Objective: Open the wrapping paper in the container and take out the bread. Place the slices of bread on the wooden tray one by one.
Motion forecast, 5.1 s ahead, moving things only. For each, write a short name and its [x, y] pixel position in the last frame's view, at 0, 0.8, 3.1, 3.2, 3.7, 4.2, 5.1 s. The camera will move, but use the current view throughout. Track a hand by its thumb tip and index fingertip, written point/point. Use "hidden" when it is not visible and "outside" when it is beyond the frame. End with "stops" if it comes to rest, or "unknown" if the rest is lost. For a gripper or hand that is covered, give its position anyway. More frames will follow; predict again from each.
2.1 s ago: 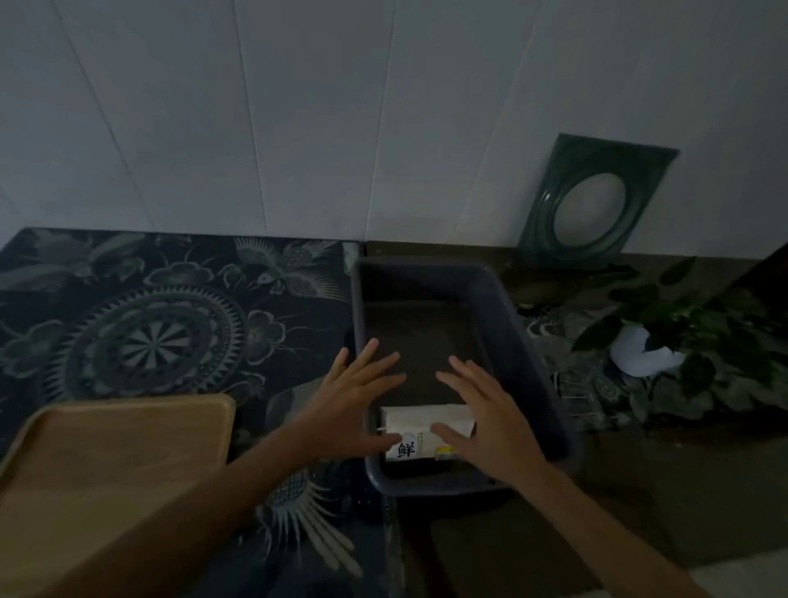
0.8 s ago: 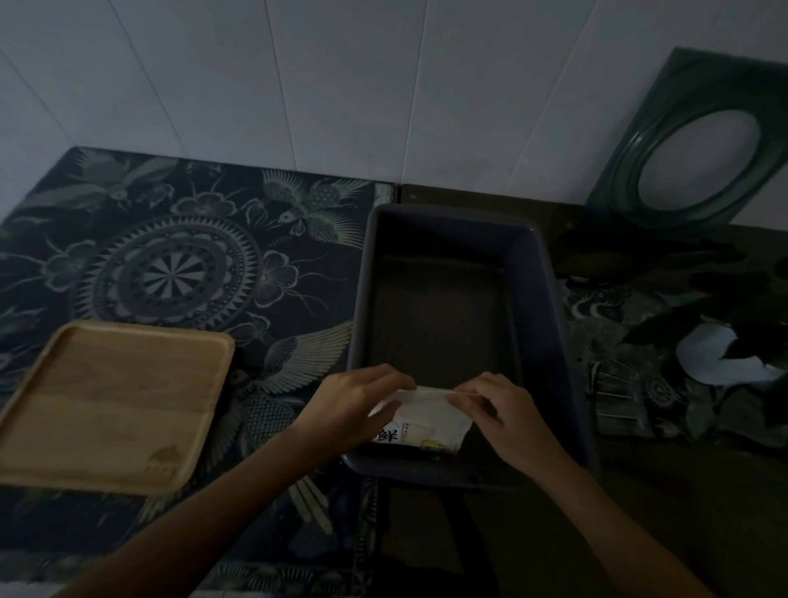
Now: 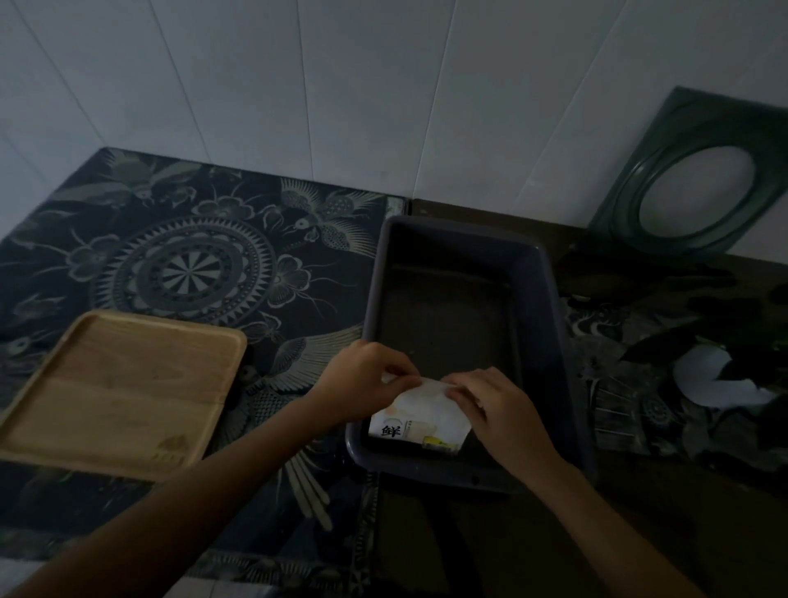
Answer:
white paper bread bag: [420, 417] [417, 393] [421, 404] [423, 403] [414, 406] [428, 412] [418, 399]
slice of bread: hidden hidden hidden hidden [411, 393] [461, 362] [345, 306]
left hand: [418, 374]/[420, 375] [412, 326]/[415, 329] [406, 337]/[411, 330] [406, 337]/[412, 330] [412, 343]/[414, 335] [404, 333]/[414, 333] [287, 324]/[297, 290]
right hand: [453, 393]/[447, 379] [424, 432]/[427, 434] [415, 380]/[407, 372] [418, 388]/[415, 380] [423, 397]/[416, 357] [461, 370]/[461, 324] [348, 298]/[340, 251]

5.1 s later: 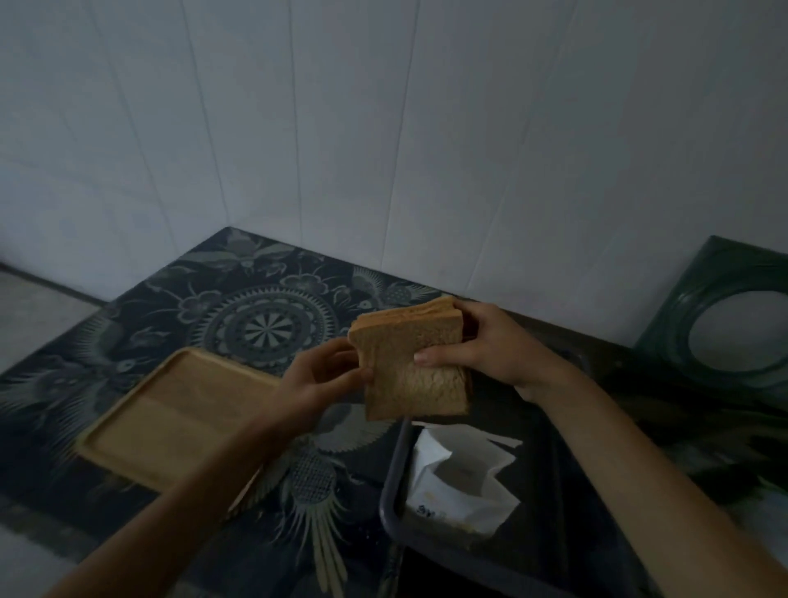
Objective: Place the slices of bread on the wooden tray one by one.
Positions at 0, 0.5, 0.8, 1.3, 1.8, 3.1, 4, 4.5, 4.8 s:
slice of bread: [412, 366] [256, 371] [201, 393] [199, 428] [205, 443] [200, 441] [157, 412] [120, 410] [124, 418]
left hand: [366, 372]/[376, 349] [234, 367]/[253, 361] [184, 385]/[205, 389] [188, 419]/[197, 426] [192, 436]/[201, 441] [186, 442]/[190, 436] [141, 413]/[149, 412] [101, 408]/[109, 405] [108, 413]/[118, 409]
right hand: [418, 358]/[416, 323] [267, 369]/[283, 351] [244, 365]/[242, 380] [237, 409]/[236, 424] [242, 429]/[240, 438] [234, 431]/[244, 430] [184, 409]/[212, 396] [153, 415]/[180, 404] [158, 425]/[185, 417]

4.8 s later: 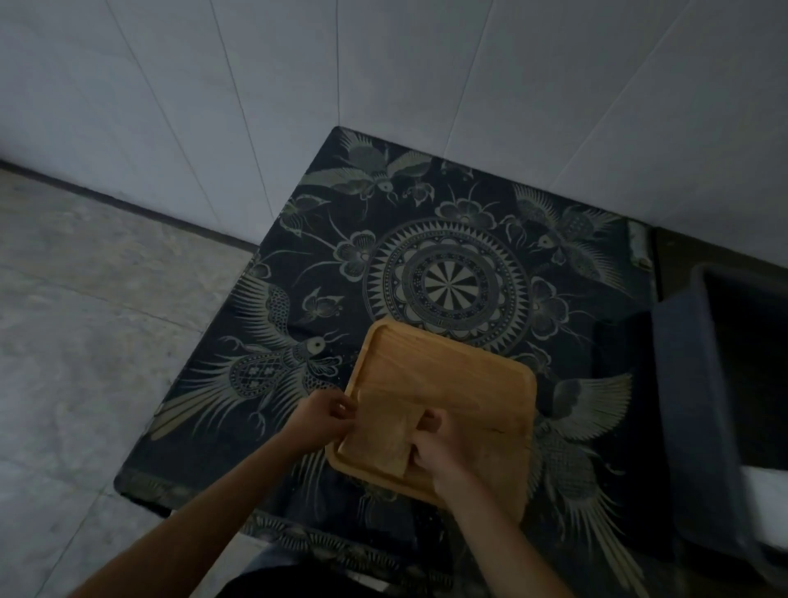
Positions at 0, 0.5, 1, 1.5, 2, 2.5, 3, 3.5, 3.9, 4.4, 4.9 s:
slice of bread: [495, 470] [495, 470] [495, 470] [495, 470] [495, 470] [490, 468] [501, 465] [502, 434] [460, 397] [414, 362] [401, 368]
left hand: [353, 424]/[354, 413] [347, 424]/[352, 415] [347, 430]/[353, 419] [383, 407]/[383, 388] [457, 440]/[452, 429] [465, 457]/[452, 445] [485, 450]/[489, 438] [483, 418]/[482, 407] [436, 385]/[432, 373] [393, 347]/[390, 338] [377, 354]/[380, 347]
right hand: [401, 427]/[417, 411] [405, 425]/[422, 407] [402, 425]/[418, 406] [454, 403]/[470, 387] [531, 432]/[529, 426] [514, 453]/[507, 459] [514, 473]/[512, 465] [519, 440]/[513, 431] [484, 398]/[481, 393] [440, 361]/[439, 359] [424, 368]/[425, 369]

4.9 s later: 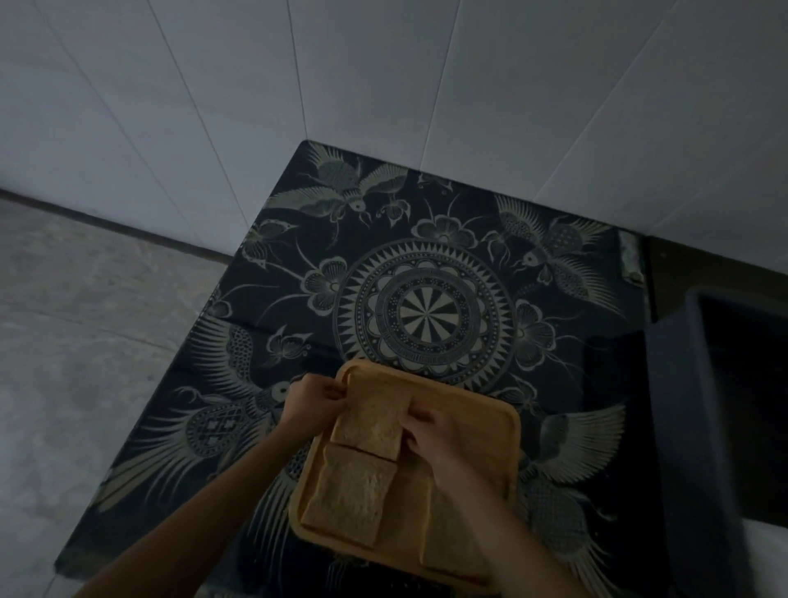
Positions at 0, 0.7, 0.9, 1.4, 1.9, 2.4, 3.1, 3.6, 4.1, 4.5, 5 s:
slice of bread: [451, 535] [451, 535] [451, 535] [451, 535] [451, 535] [454, 525] [451, 529] [466, 508] [474, 459] [471, 439] [470, 441]
left hand: [345, 404]/[348, 395] [339, 394]/[346, 386] [339, 396]/[345, 388] [348, 405]/[352, 413] [425, 493]/[420, 487] [428, 519]/[426, 493] [425, 527]/[425, 508] [438, 502]/[442, 493] [451, 456]/[447, 443] [449, 432]/[443, 420] [442, 433]/[443, 424]
right hand: [398, 414]/[399, 414] [403, 416]/[407, 407] [404, 417]/[408, 407] [432, 428]/[437, 413] [499, 504]/[501, 497] [487, 531]/[488, 518] [482, 539]/[480, 527] [491, 514]/[498, 503] [499, 472]/[502, 462] [493, 451]/[499, 439] [496, 448]/[499, 439]

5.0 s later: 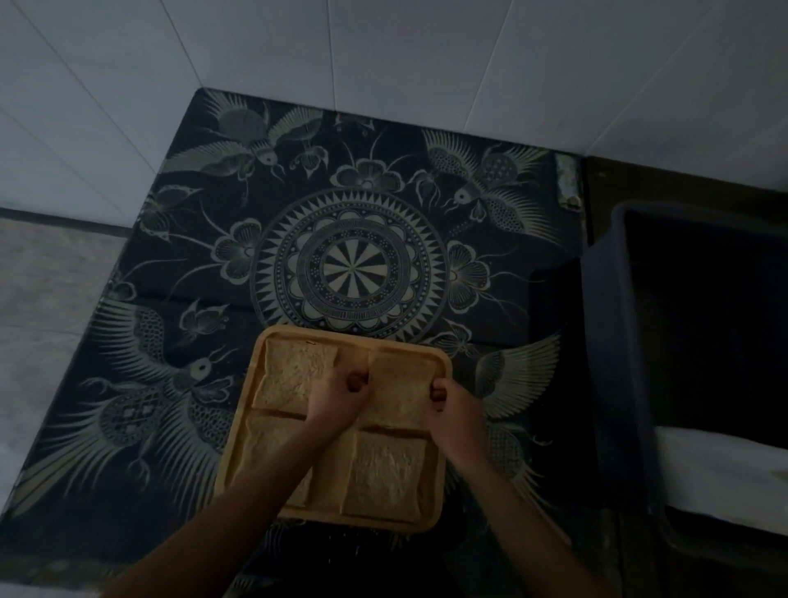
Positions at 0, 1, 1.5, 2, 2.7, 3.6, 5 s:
left hand: [368, 387]/[370, 378] [361, 444]/[363, 427] [363, 442]/[364, 413] [364, 441]/[363, 412] [332, 432]/[326, 403] [245, 423]/[250, 391] [252, 433]/[253, 394]
right hand: [426, 394]/[430, 384] [427, 458]/[433, 436] [424, 453]/[433, 426] [424, 453]/[434, 422] [423, 437]/[428, 418] [324, 423]/[324, 409] [320, 420]/[330, 396]

